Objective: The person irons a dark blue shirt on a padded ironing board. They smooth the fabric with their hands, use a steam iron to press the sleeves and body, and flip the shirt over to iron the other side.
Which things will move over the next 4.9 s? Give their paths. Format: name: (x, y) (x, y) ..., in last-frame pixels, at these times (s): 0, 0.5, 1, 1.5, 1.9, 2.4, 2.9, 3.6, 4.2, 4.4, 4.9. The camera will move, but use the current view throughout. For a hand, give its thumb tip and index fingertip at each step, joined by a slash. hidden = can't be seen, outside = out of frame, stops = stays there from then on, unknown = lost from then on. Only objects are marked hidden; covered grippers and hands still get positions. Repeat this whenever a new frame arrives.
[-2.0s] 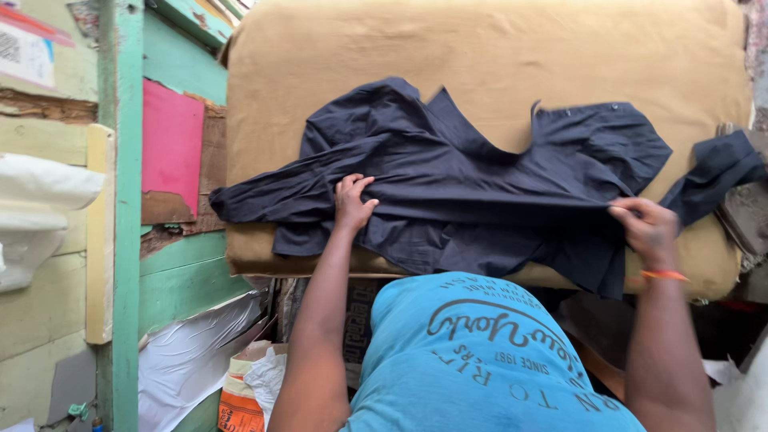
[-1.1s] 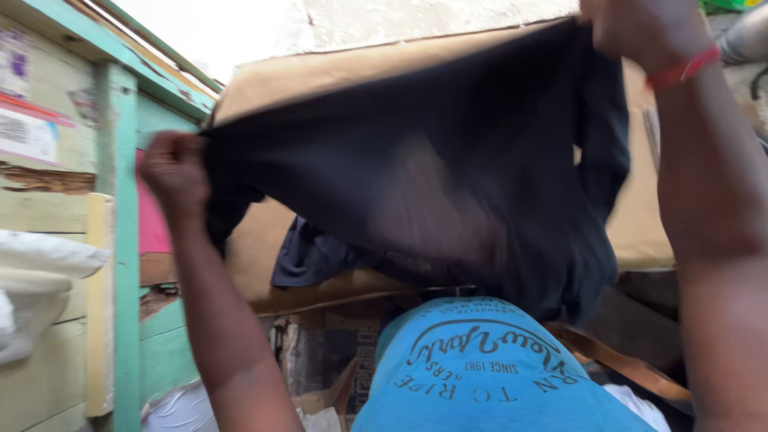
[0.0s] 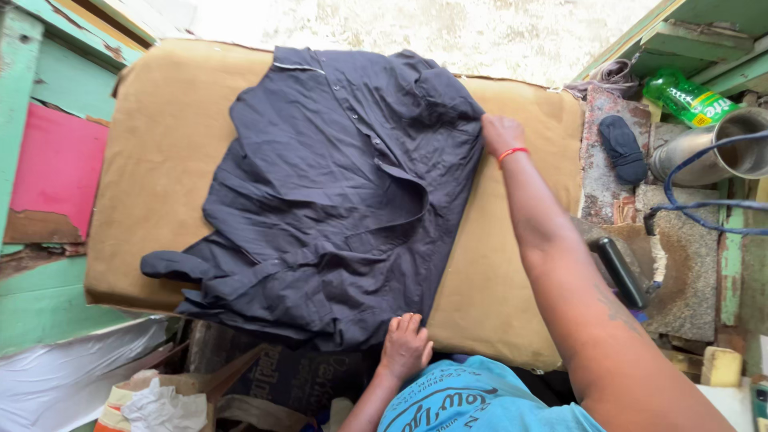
dark blue shirt: (336, 204) (346, 194) (347, 182) (336, 187) (329, 189) (324, 199) (321, 206) (337, 228) (347, 216) (352, 214) (344, 204)
metal iron with black handle: (612, 274) (612, 274) (612, 274) (576, 269) (470, 230) (451, 185) (437, 177) (471, 248) (461, 296) (460, 294) (435, 288)
left hand: (429, 346)/(422, 332) (413, 364)/(420, 330) (451, 241)/(456, 224) (469, 208)/(493, 154) (456, 162)/(473, 151) (365, 207)/(381, 199) (376, 229)/(384, 221) (401, 375)/(434, 357) (353, 283)/(350, 265) (335, 260)/(324, 257) (327, 331)/(336, 314)
right hand: (491, 124)/(487, 121) (439, 154)/(437, 133) (541, 221)/(548, 200) (566, 278)/(582, 268) (464, 232)/(477, 210) (459, 180)/(468, 160) (429, 170)/(438, 146) (480, 235)/(499, 201) (473, 292)/(491, 261) (473, 288)/(494, 258) (445, 286)/(483, 270)

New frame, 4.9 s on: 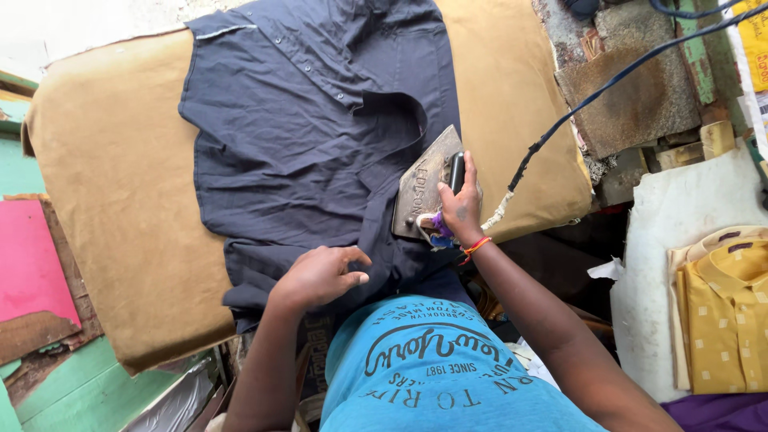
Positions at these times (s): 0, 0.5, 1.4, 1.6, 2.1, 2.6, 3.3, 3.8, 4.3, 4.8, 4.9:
dark blue shirt: (312, 156) (312, 156) (312, 156) (312, 156) (267, 197) (218, 293) (257, 203) (263, 221) (262, 215) (259, 203) (257, 206)
metal iron with black handle: (434, 192) (427, 199) (428, 149) (442, 148) (503, 158) (503, 158) (503, 158) (503, 158) (503, 158) (503, 158) (507, 148)
left hand: (362, 276)/(361, 259) (385, 254)/(379, 228) (418, 227)/(429, 226) (391, 206)/(388, 199) (396, 175)/(391, 178) outside (403, 160)/(387, 123) (405, 191)/(403, 189) (408, 196)/(412, 183) (438, 209)/(416, 169) (436, 208)/(415, 168)
right hand: (441, 186)/(468, 152) (426, 198)/(455, 162) (419, 141)/(403, 119) (436, 136)/(424, 108) (424, 155)/(404, 142) (299, 352)/(297, 348) (466, 225)/(467, 224) (444, 233)/(443, 224) (460, 237)/(445, 218) (514, 173)/(512, 145) (530, 151)/(531, 111)

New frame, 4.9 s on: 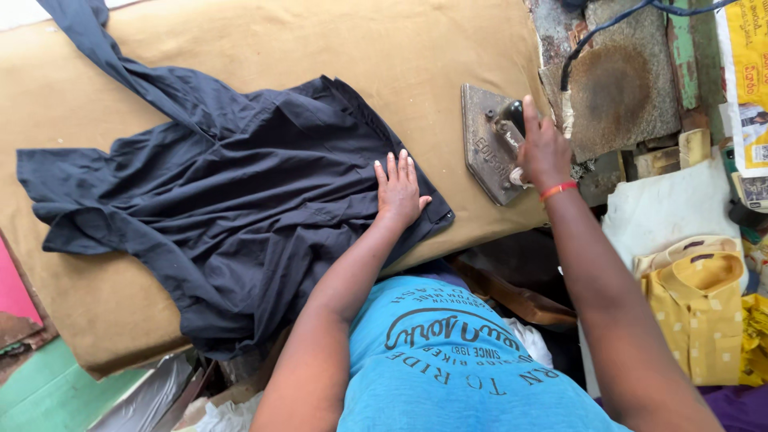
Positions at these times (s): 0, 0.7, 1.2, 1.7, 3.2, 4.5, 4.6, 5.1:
dark blue shirt: (240, 198) (213, 180) (222, 169) (233, 167) (273, 182) (263, 217) (261, 216) (252, 249)
metal iron with black handle: (504, 142) (441, 150) (442, 152) (442, 152) (391, 92) (328, 52) (358, 59) (510, 107)
left hand: (429, 200)/(408, 158) (330, 85)/(329, 62) (344, 65)/(342, 68) (347, 69)/(336, 69) (285, 164)/(277, 167) (440, 190)/(440, 193) (428, 185)/(426, 186) (386, 169)/(382, 167)
right hand: (527, 145)/(531, 103) (454, 149)/(471, 118) (358, 95)/(366, 58) (350, 125)/(339, 89) (379, 63)/(391, 47) (308, 21)/outside (342, 30)/(326, 4) (514, 108)/(508, 78)

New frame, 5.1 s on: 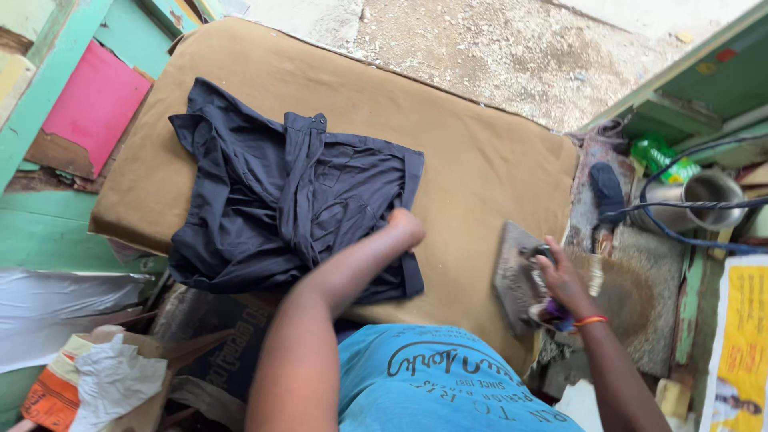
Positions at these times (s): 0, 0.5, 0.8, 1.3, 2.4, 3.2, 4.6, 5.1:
dark blue shirt: (288, 198) (349, 69) (324, 150) (232, 214) (354, 22) (292, 118) (282, 80) (236, 136)
metal iron with black handle: (534, 278) (590, 338) (595, 327) stops
left hand: (417, 233)/(415, 229) outside (130, 143)/(120, 163) (37, 254)/(36, 279) unknown
right hand: (539, 256)/(548, 235) (594, 318)/(609, 308) (439, 290)/(443, 283) (405, 139)/(408, 147) (593, 155)/(590, 157) (586, 286)/(585, 287) (476, 242)/(481, 250) (496, 282)/(500, 291)

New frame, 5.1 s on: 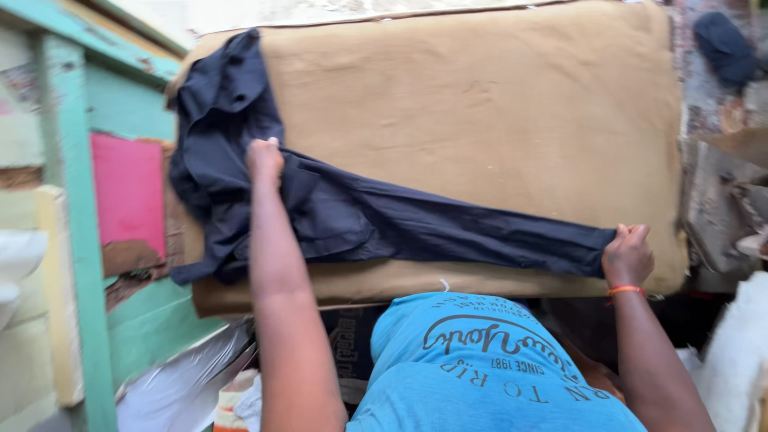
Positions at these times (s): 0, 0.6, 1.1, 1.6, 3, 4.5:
dark blue shirt: (288, 192) (309, 185) (316, 193) (310, 180) (337, 166) (343, 196)
metal iron with black handle: (730, 216) (730, 216) (730, 216) (730, 216) (730, 216) outside
left hand: (272, 137)/(268, 149) (444, 216)/(442, 189) (438, 285)/(434, 274) (475, 229)/(462, 185) (526, 253)/(532, 182) (574, 244)/(568, 204)
right hand: (620, 225)/(628, 231) (663, 218)/(671, 225) (542, 234)/(542, 218) (512, 242)/(547, 186) (673, 212)/(680, 221) outside

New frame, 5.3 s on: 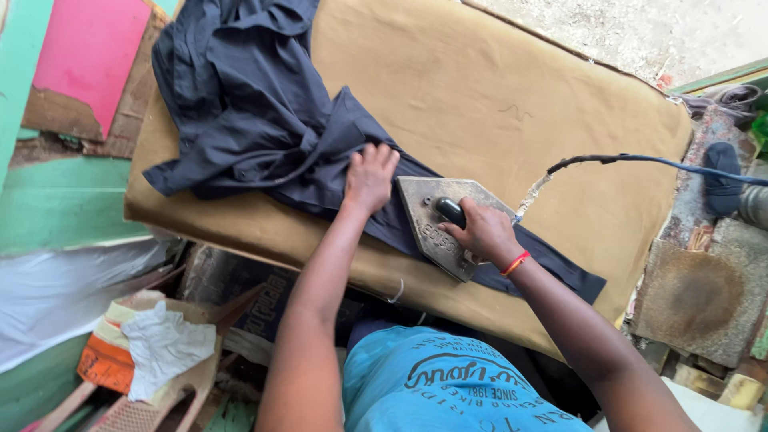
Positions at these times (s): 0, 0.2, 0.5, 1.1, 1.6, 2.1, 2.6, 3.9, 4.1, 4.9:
dark blue shirt: (288, 126) (291, 133) (303, 145) (308, 163) (309, 175) (318, 171) (353, 204) (316, 156) (323, 164) (342, 176)
metal iron with black handle: (450, 222) (442, 216) (443, 202) (435, 198) (421, 238) (409, 233) (409, 241) (456, 213) (443, 202) (482, 226)
left hand: (382, 175)/(388, 151) (371, 148)/(380, 127) (406, 225)/(405, 210) (350, 227)/(358, 248) (345, 233)/(344, 248) (332, 236)/(342, 245) (493, 332)/(489, 287) (335, 138)/(326, 144) (343, 161)/(333, 158) (503, 269)/(491, 237)
right hand: (441, 228)/(463, 213) (430, 217)/(451, 204) (437, 212)/(454, 194) (426, 217)/(443, 195) (403, 260)/(420, 238) (397, 258)/(397, 230) (397, 258)/(378, 231) (452, 226)/(458, 208) (447, 216)/(450, 196) (535, 272)/(550, 245)

